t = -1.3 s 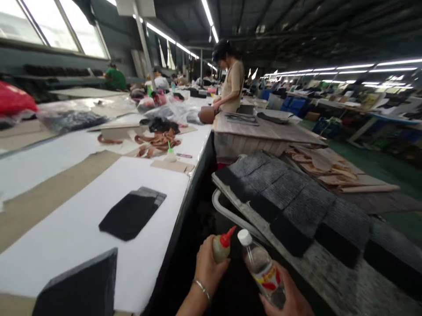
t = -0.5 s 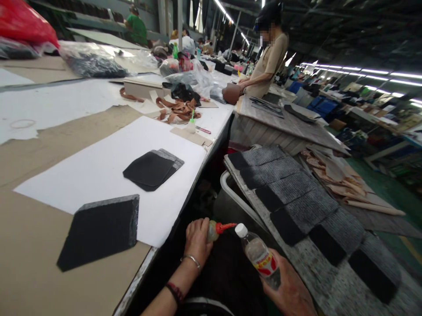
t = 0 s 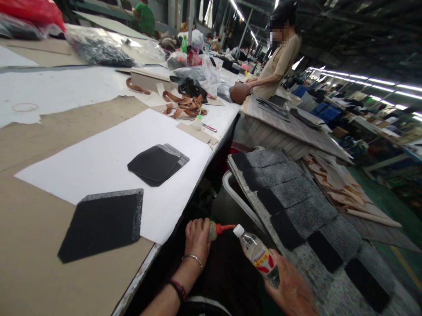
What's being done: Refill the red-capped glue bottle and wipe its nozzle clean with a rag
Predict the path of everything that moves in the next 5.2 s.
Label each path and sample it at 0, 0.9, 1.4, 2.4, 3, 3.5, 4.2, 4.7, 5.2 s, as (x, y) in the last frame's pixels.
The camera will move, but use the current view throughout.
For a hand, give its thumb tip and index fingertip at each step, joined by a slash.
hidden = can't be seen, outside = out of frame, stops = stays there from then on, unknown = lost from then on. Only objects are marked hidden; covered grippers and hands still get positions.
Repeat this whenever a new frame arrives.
clear plastic bottle with white cap: (259, 256) (259, 254) (258, 251) (255, 248) (260, 249) (246, 246) (254, 248) (254, 243) (251, 243)
left hand: (203, 241)/(209, 221) (200, 231)/(208, 220) (201, 229)/(206, 217) (202, 227)/(207, 216) (207, 237)/(208, 217) (205, 237)/(209, 216) (209, 234)/(208, 215) (209, 235)/(208, 216) (205, 236)/(204, 218)
right hand: (269, 273)/(269, 251) (275, 272)/(270, 249) (274, 270)/(270, 247) (270, 266)/(266, 244) (267, 265)/(271, 245) (261, 263)/(258, 242) (260, 265)/(264, 244) (262, 259)/(265, 239) (261, 263)/(262, 241)

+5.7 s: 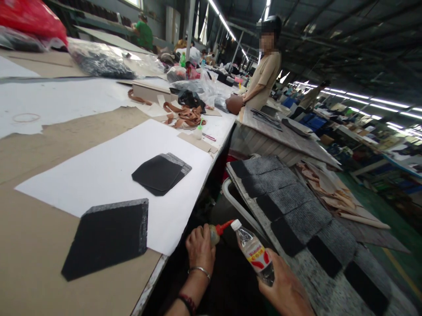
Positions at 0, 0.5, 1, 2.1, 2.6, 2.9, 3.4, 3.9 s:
red-capped glue bottle: (213, 234) (213, 234) (220, 240) (220, 236) (216, 231) stops
clear plastic bottle with white cap: (255, 252) (254, 250) (258, 251) (262, 245) (264, 242) (263, 239) (260, 240) (257, 240)
left hand: (206, 245)/(207, 226) (207, 246)/(207, 226) (227, 250)/(220, 227) (223, 249)/(219, 227) (211, 241)/(214, 222) (210, 242)/(213, 221) (208, 241)/(211, 221) (207, 239)/(211, 221)
right hand: (266, 271)/(266, 250) (268, 269)/(266, 248) (263, 270)/(267, 248) (273, 261)/(273, 240) (281, 260)/(276, 238) (279, 255)/(275, 234) (276, 258)/(272, 238) (276, 257)/(269, 236)

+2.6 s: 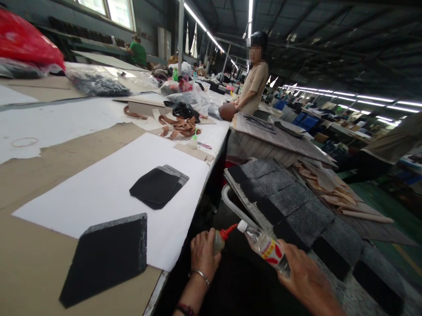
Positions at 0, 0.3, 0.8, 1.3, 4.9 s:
red-capped glue bottle: (218, 241) (217, 239) (217, 239) (216, 239) (200, 168)
left hand: (213, 251)/(215, 230) (212, 252)/(213, 230) (210, 252)/(212, 230) (209, 250)/(212, 230) (208, 168)/(196, 162)

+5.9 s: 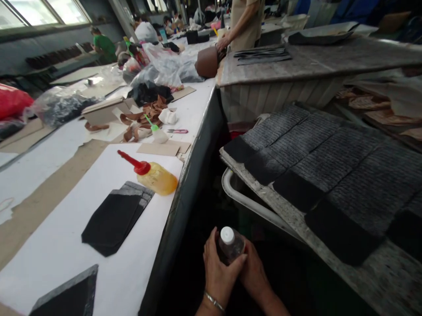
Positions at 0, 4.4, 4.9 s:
white rag: (168, 116) (191, 114) (254, 173)
right hand: (233, 256)/(237, 237) (194, 110)/(194, 114) (265, 167)/(252, 167)

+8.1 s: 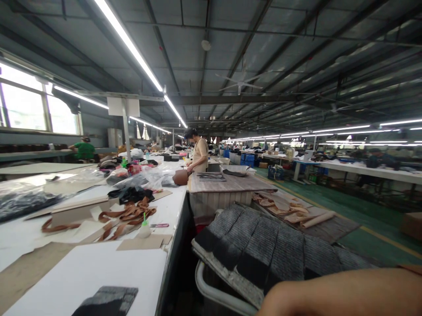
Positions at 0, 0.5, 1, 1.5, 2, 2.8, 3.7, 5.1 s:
white rag: hidden hidden outside outside outside outside outside (200, 313)

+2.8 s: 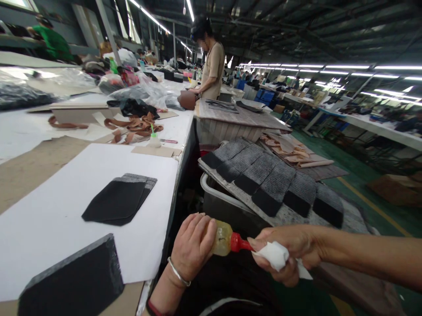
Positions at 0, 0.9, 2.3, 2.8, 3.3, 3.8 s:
red-capped glue bottle: (221, 239) (220, 234) (203, 222) (203, 224) (205, 227) (206, 231)
white rag: (277, 256) (266, 241) (216, 199) (211, 198) (224, 207) (217, 195)
left hand: (211, 235)/(216, 223) (213, 241)/(218, 220) (212, 229)/(205, 213) (215, 231)/(207, 215) unknown
right hand: (248, 240)/(271, 261) (250, 231)/(255, 230) (211, 195)/(206, 191) (211, 189)/(212, 200) (219, 189)/(219, 202) (217, 189)/(211, 188)

